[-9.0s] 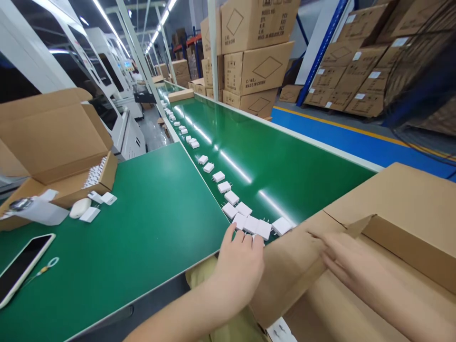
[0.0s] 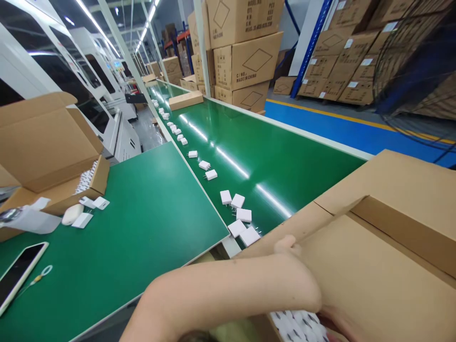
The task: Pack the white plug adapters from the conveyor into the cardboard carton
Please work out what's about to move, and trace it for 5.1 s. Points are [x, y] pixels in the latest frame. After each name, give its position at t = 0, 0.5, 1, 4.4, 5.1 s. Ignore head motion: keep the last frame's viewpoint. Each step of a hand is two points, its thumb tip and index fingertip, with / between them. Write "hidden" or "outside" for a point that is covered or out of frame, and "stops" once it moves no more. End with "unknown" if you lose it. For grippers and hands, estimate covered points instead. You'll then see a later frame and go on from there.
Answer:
white plug adapter bunch: hidden hidden hidden [246, 239] [253, 231]

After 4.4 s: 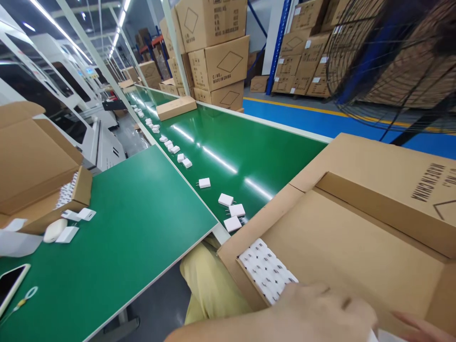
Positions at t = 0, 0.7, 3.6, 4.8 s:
white plug adapter bunch: [232, 224] [238, 217] hidden hidden
white plug adapter bunch: hidden hidden [247, 215] [166, 220]
left hand: outside/[382, 332] [230, 228]/[234, 215] [244, 220]/[237, 212] [182, 229]/[183, 215]

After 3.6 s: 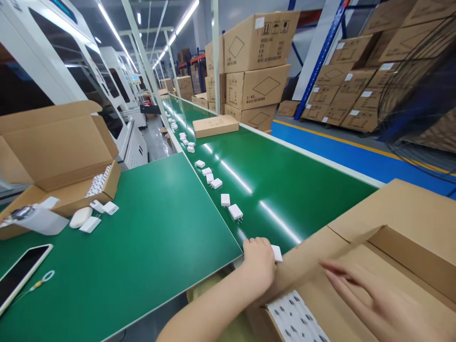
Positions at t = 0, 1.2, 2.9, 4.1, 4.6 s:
white plug adapter bunch: [274, 253] [185, 234] hidden hidden hidden
white plug adapter bunch: hidden [233, 207] hidden [323, 296] hidden
white plug adapter bunch: hidden [213, 188] [213, 188] [243, 226] [221, 216]
left hand: [271, 258]/[262, 244] [201, 251]/[203, 234] [215, 219]/[220, 226] [237, 221]/[246, 224] [215, 221]/[223, 210]
right hand: [310, 255]/[304, 252] [234, 209]/[230, 197] unknown

